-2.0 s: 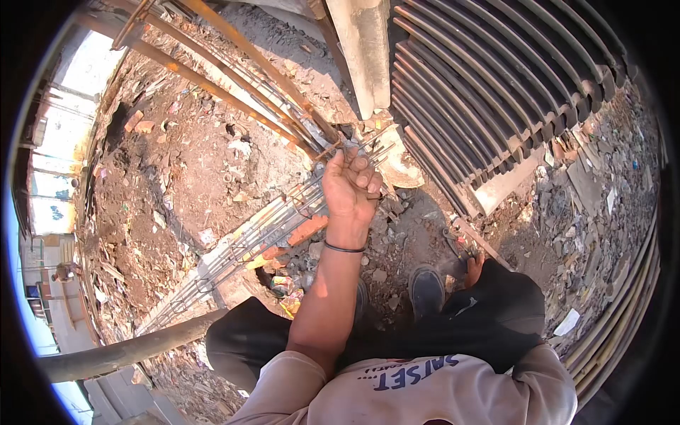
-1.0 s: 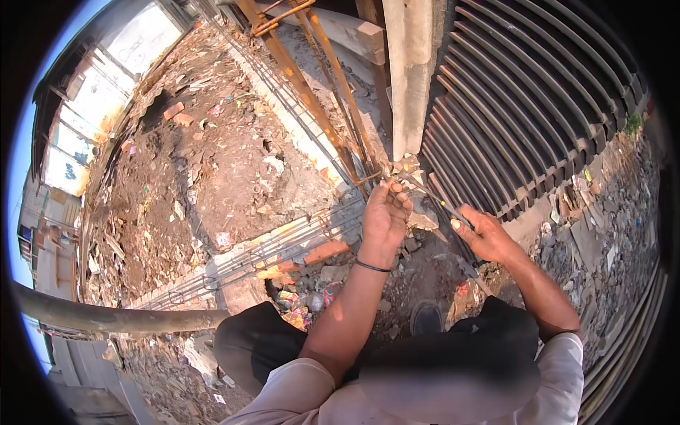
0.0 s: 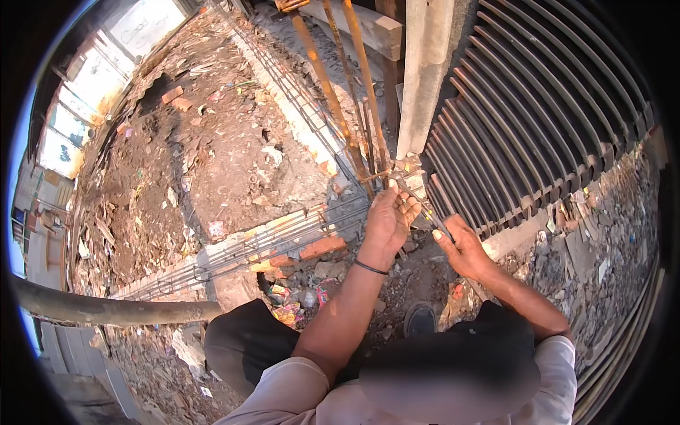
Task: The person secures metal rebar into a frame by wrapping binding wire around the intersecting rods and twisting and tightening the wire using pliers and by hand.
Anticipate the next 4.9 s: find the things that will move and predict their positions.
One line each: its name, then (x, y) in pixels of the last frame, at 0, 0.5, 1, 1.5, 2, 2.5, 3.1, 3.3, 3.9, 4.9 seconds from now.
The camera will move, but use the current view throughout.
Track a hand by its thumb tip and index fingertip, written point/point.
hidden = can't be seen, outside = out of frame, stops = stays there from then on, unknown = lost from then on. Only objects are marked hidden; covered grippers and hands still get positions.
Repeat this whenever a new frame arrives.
metal pliers with yellow bands: (425, 209) (427, 210) (429, 212) (446, 210) (450, 204) (448, 204) (448, 204) (452, 205) (453, 206) (442, 194)
left hand: (393, 185)/(397, 190) (426, 195)/(434, 191) (445, 205)/(453, 211) (414, 166)/(432, 180) (412, 164)/(433, 179) (411, 165)/(436, 175) (411, 166)/(432, 182) (414, 166)/(430, 182) (414, 161)/(432, 173) (417, 162)/(434, 166)
right hand: (439, 235)/(441, 230) (449, 215)/(441, 231) (453, 210)/(438, 222) (449, 239)/(460, 220) (447, 235)/(470, 217) (447, 232)/(458, 206) (451, 225)/(451, 191) (454, 225)/(463, 203) (458, 227)/(468, 204) (454, 211)/(461, 228)

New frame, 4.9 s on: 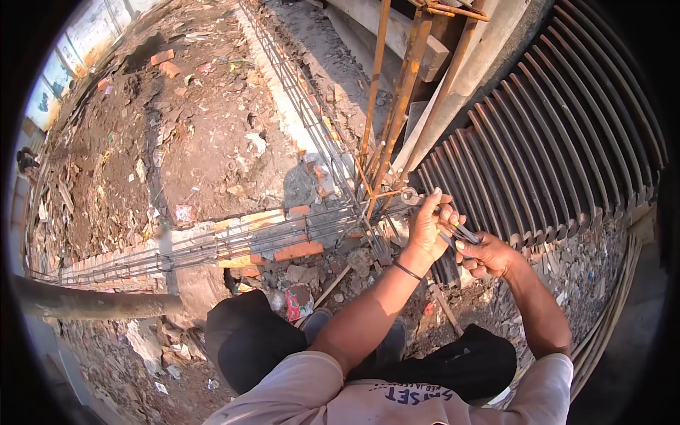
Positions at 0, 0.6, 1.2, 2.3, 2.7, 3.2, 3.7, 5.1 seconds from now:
metal pliers with yellow bands: (444, 222) (444, 223) (445, 227) (434, 228) (438, 233) (444, 230) (444, 253) (454, 292)
left hand: (433, 190)/(447, 197) (431, 189)/(444, 201) (428, 191)/(446, 200) (418, 188)/(439, 192) (421, 193)/(441, 195) (424, 178)/(441, 194) (423, 216)/(445, 223) (426, 233)/(428, 247)
right hand: (461, 243)/(460, 258) (456, 253)/(457, 261) (455, 263)/(456, 250) (449, 241)/(442, 255) (454, 241)/(444, 250) (452, 269)/(466, 223) (468, 270)/(455, 280) (465, 304)/(459, 310)

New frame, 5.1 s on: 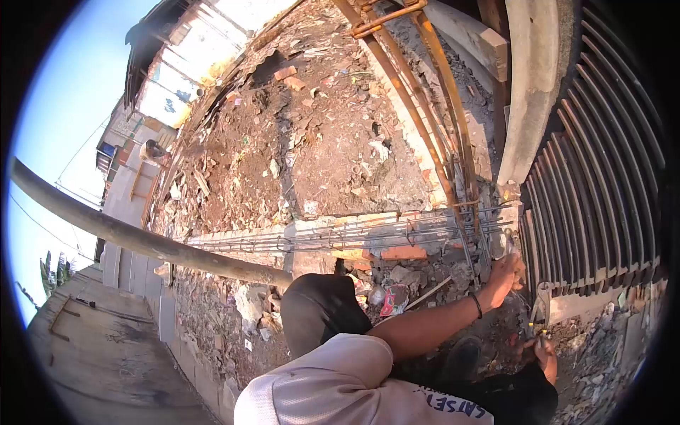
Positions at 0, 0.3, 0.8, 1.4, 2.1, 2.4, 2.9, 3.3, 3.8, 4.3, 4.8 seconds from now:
thin piece of binding wire: hidden hidden hidden hidden (313, 132) (320, 131) (347, 149) (370, 165) (400, 186) (437, 207) (455, 207)
left hand: (515, 251)/(516, 268) (530, 246)/(532, 262) (590, 185)/(591, 219) (141, 87)/(211, 48) (257, 84)/(296, 84) (256, 88)/(284, 89) (275, 85)/(304, 93) (306, 81)/(333, 108) (360, 92)/(390, 120) (407, 172)/(425, 185) (439, 187)/(452, 193)
right hand: (535, 342)/(528, 347) (517, 343)/(518, 348) (570, 267)/(555, 251) (432, 66)/(452, 47) (332, 120)/(338, 140) (348, 125)/(354, 143) (378, 141)/(387, 147) (420, 193)/(443, 177) (424, 207)/(437, 199) (450, 249)/(446, 217) (467, 236)/(467, 215)

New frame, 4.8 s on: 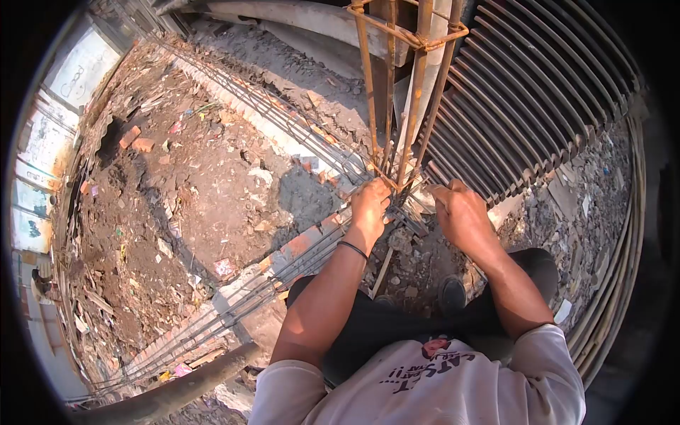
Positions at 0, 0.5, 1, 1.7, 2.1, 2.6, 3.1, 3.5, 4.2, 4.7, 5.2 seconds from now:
metal pliers with yellow bands: hidden hidden hidden hidden (474, 249) (474, 249) (478, 258) (422, 232) (405, 232) (403, 245) (416, 251)
thin piece of binding wire: (408, 188) (396, 187) (401, 197) (400, 194) (403, 200) (401, 199) (399, 198) (398, 197) (396, 198) hidden hidden
left hand: (374, 179)/(383, 179) (387, 183)/(391, 181) (392, 191)/(395, 200) (396, 190)/(401, 194) (400, 193)/(401, 199) (402, 199)/(388, 196) (389, 193)/(385, 183) (390, 199)/(391, 188) (391, 200)/(391, 187) (420, 213)/(424, 222) (421, 206)/(425, 220)
right hand: (446, 204)/(436, 188) (418, 189)/(411, 184) (411, 203)/(409, 199) (394, 220)/(403, 195) (418, 257)/(410, 226) (477, 275)/(481, 255) (482, 257)/(483, 256) (421, 258)/(424, 255) (408, 262)/(412, 255) (396, 266)/(394, 278) (419, 268)/(407, 272)

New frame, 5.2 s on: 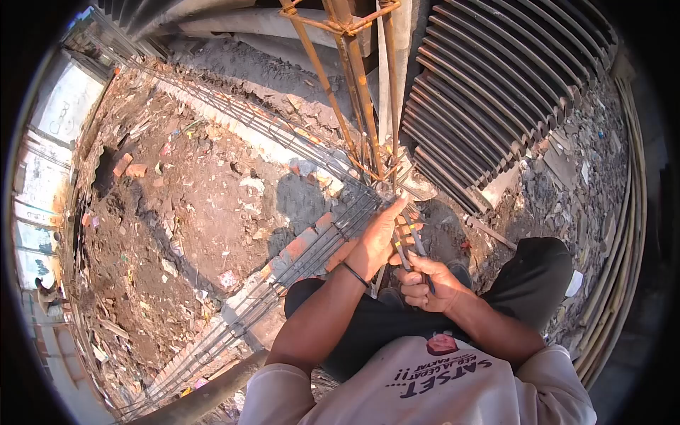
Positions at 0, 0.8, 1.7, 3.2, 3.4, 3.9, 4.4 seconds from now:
metal pliers with yellow bands: (406, 240) (414, 223) (438, 213) (434, 211) (433, 217) (432, 217) (428, 218)
left hand: (403, 194)/(410, 208) (396, 182)/(413, 193) (410, 169)/(422, 181) (394, 174)/(419, 188) (403, 170)/(419, 181) (402, 171)/(412, 182) (396, 178)/(419, 187)
right hand: (409, 258)/(397, 263) (424, 248)/(424, 265) (453, 231)/(456, 205) (443, 231)/(450, 220) (427, 230)/(435, 240) (427, 250)/(433, 226) (439, 218)/(428, 233)

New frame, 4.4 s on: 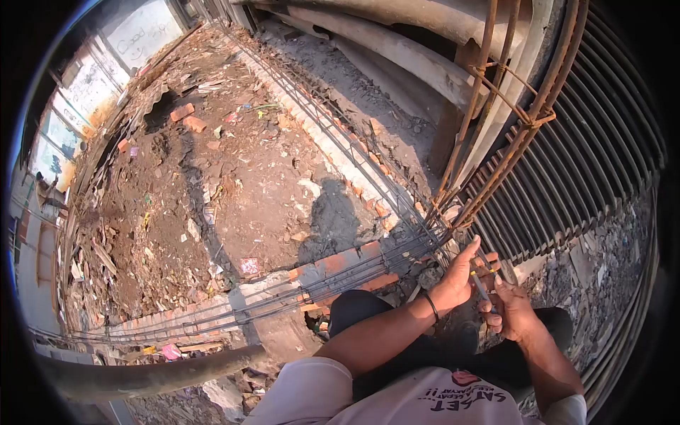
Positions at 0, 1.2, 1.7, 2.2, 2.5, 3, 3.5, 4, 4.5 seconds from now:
right hand: (500, 277)/(486, 286) (492, 285)/(501, 279) (492, 285)/(501, 271) (495, 273)/(487, 282) (493, 293)/(503, 266) (491, 286)/(483, 295) (485, 298)/(496, 275) (485, 294)/(488, 288) (495, 283)/(485, 297)

